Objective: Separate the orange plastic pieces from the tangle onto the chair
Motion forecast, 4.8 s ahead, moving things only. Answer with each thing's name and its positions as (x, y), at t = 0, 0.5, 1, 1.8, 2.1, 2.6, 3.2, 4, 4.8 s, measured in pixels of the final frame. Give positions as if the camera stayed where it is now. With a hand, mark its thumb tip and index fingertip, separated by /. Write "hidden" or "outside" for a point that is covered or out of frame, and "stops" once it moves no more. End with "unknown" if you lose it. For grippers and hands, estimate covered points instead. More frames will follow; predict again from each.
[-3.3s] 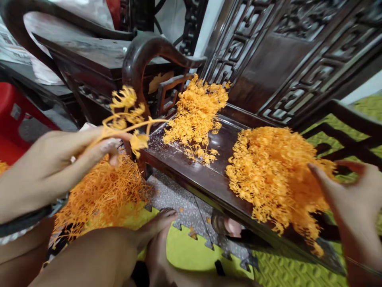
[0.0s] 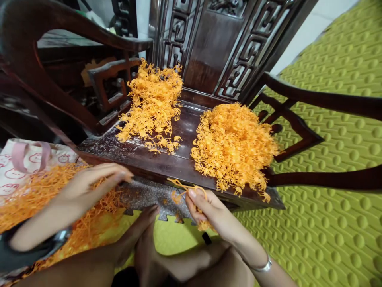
orange plastic flower sprig: (191, 195) (180, 252) (182, 251) (185, 234) (186, 241) (179, 208) (161, 200) (159, 235) (172, 193)
small bunch of orange plastic florets: hidden hidden hidden hidden hidden (203, 252) (206, 231) (197, 227) hidden
left hand: (121, 177)/(130, 177) (164, 247)/(148, 257) (159, 227)/(143, 247) (169, 180)/(149, 207) (174, 185)/(153, 217) (174, 201)/(197, 195) (156, 167)/(146, 197) (187, 214)/(184, 215) (166, 170)/(169, 189)
right hand: (190, 190)/(197, 216) (191, 264)/(201, 278) (226, 277)/outside (210, 240)/(211, 272) (219, 256)/(219, 286) (214, 226)/(193, 238) (218, 216)/(202, 218) (191, 225)/(193, 221) (250, 136)/(256, 129)

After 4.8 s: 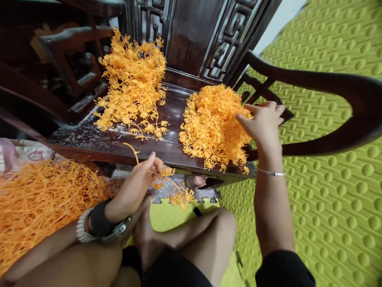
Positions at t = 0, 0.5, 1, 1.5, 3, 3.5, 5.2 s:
orange plastic flower sprig: (162, 174) (158, 165) (158, 201) (147, 184) (125, 182) (147, 194) (133, 192)
small bunch of orange plastic florets: hidden hidden (177, 186) (182, 235) (175, 246) (178, 186) (204, 244)
left hand: (155, 153)/(159, 171) (147, 157)/(167, 149) (140, 152)/(126, 186) (122, 148)/(113, 181) (116, 151)/(101, 205) (138, 158)/(119, 207) (116, 165)/(93, 199)
right hand: (234, 114)/(240, 107) (160, 174)/(162, 142) (178, 179)/(175, 167) (191, 223)/(183, 223) (170, 247)/(166, 246) (165, 198)/(161, 182) (199, 235)/(199, 260)

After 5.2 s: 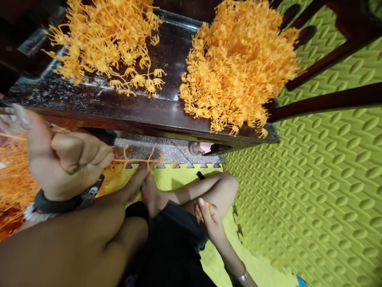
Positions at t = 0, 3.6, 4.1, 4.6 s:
orange plastic flower sprig: hidden (137, 74) (137, 74) (121, 67)
right hand: (201, 200)/(201, 219) (144, 180)/(144, 162) (151, 70)/(141, 62) (145, 92)/(143, 87)

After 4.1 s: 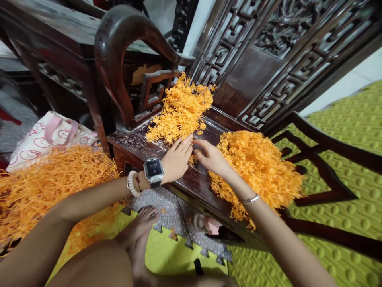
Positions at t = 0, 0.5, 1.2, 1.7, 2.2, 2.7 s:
orange plastic flower sprig: (192, 158) (184, 150) (187, 164) (188, 165) (190, 167) (179, 171)
left hand: (190, 162)/(195, 148) (185, 159)/(187, 147) (199, 150)/(200, 144) (196, 138)/(200, 134) (193, 116)/(193, 122) (185, 134)/(189, 123)
right hand: (196, 153)/(191, 145) (187, 163)/(185, 157) (179, 165)/(182, 162) (176, 170)/(179, 176) (187, 174)/(187, 185) (174, 184)/(178, 201)

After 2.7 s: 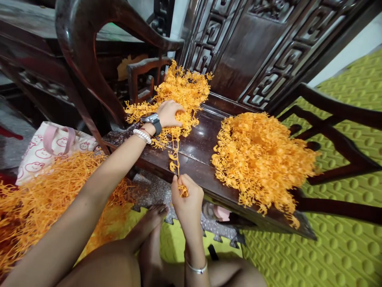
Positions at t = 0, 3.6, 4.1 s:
small bunch of orange plastic florets: hidden (156, 270) (210, 230)
right hand: (176, 177)/(181, 195) (154, 261)/(150, 257) (217, 235)/(210, 212)

